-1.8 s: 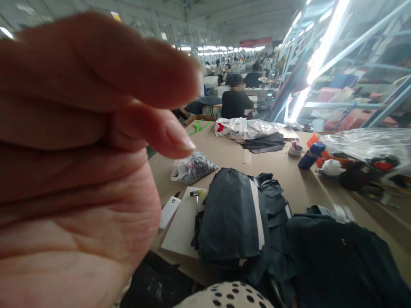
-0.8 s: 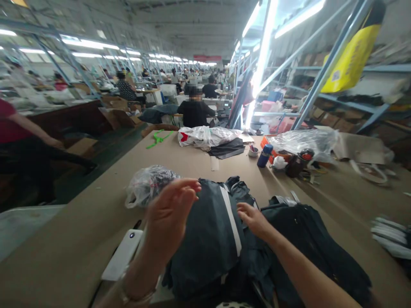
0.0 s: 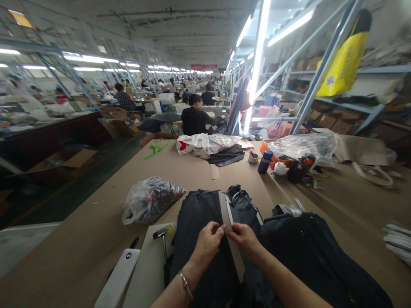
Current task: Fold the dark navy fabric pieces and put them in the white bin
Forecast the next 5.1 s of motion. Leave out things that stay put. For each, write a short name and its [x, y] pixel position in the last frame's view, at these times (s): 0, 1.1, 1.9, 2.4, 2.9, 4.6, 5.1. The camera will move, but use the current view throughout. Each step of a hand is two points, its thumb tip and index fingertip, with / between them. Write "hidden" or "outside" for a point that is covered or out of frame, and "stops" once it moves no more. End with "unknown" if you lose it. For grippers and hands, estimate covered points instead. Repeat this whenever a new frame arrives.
dark navy fabric bag piece: [205, 241] [236, 276] [243, 279] [321, 277] [319, 271] stops
dark navy fabric bag piece: hidden [208, 207] [208, 207] [208, 207] [207, 253] [215, 270] [212, 300]
left hand: [225, 225]/[223, 230] [200, 231]/[199, 230] unknown

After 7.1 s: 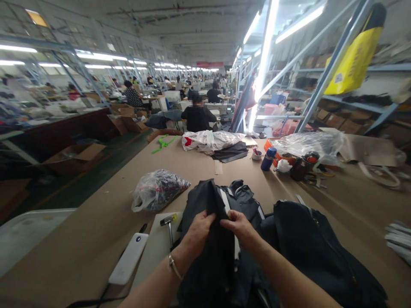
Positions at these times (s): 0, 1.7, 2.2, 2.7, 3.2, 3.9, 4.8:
dark navy fabric bag piece: [211, 240] [213, 251] [321, 253] stops
dark navy fabric bag piece: hidden hidden [210, 237] [208, 236] [207, 235] [209, 234] [223, 259]
right hand: [220, 222]/[227, 223] [239, 207]/[238, 213] [347, 225]/[343, 217] [229, 224]/[230, 220] [219, 230]/[219, 229] [221, 220]/[221, 209] [237, 241]/[231, 260]

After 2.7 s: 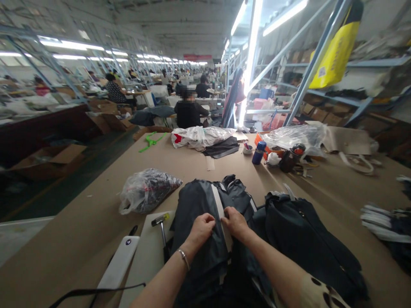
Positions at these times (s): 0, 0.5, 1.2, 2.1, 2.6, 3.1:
dark navy fabric bag piece: [200, 233] [199, 232] [200, 230] [214, 254] [216, 242] [292, 239]
left hand: [214, 223]/[216, 223] [215, 207]/[211, 212] [219, 224]/[222, 226] [190, 216]/[195, 209] [201, 196]/[200, 198] [217, 198]/[217, 195]
right hand: [221, 219]/[222, 215] [212, 225]/[212, 225] [212, 216]/[213, 205] [229, 235]/[223, 254] [234, 219]/[231, 214] [302, 202]/[297, 204]

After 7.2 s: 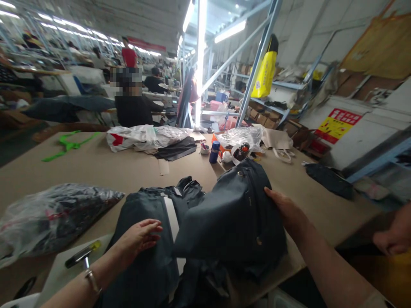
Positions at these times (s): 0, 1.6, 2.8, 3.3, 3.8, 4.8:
dark navy fabric bag piece: [234, 218] [246, 235] [246, 235] [246, 235] hidden hidden
dark navy fabric bag piece: [145, 244] [142, 243] [151, 280] [121, 280] [193, 233] [231, 239]
dark navy fabric bag piece: hidden hidden [141, 208] [141, 208] [141, 208] [138, 258]
left hand: [164, 222]/[162, 223] [169, 217]/[165, 224] [112, 246]/[120, 238] [133, 208]/[133, 212] [162, 209]/[165, 208] [170, 246]/[169, 235]
right hand: [262, 189]/[254, 194] [167, 234]/[163, 231] unknown

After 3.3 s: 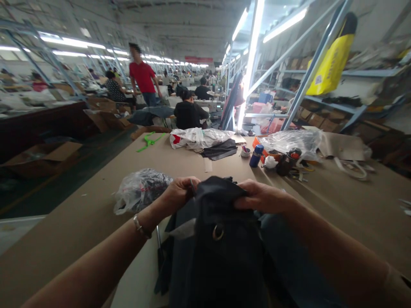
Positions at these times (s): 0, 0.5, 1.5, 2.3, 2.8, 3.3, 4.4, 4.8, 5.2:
dark navy fabric bag piece: [215, 244] [252, 228] [299, 245] [299, 245] [299, 245] [299, 245] hidden hidden hidden
dark navy fabric bag piece: [203, 195] [203, 195] [193, 235] [195, 240] [220, 246] [204, 245] [309, 249] [303, 249] [303, 249]
left hand: [200, 194]/[199, 197] [215, 200]/[216, 200] [215, 234]/[214, 225] [196, 239]/[204, 217] [198, 258]/[209, 241] [188, 208]/[187, 210] [206, 212]/[206, 214] [221, 225]/[214, 216] [205, 226]/[207, 224]
right hand: [228, 216]/[225, 219] [270, 198]/[266, 201] [221, 233]/[220, 235] [199, 235]/[193, 221] [233, 208]/[222, 218] [235, 262]/[234, 264] [322, 218]/[319, 212] [238, 234]/[234, 231] [216, 218]/[216, 215]

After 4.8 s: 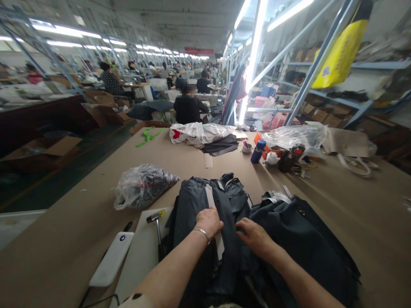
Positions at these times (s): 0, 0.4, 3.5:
dark navy fabric bag piece: [196, 229] [198, 234] [276, 256]
left hand: [221, 222]/[214, 213] [205, 223]/[208, 221] [232, 197]/[232, 194]
right hand: [238, 232]/[234, 229] [216, 215]/[216, 211] [298, 205]/[295, 212]

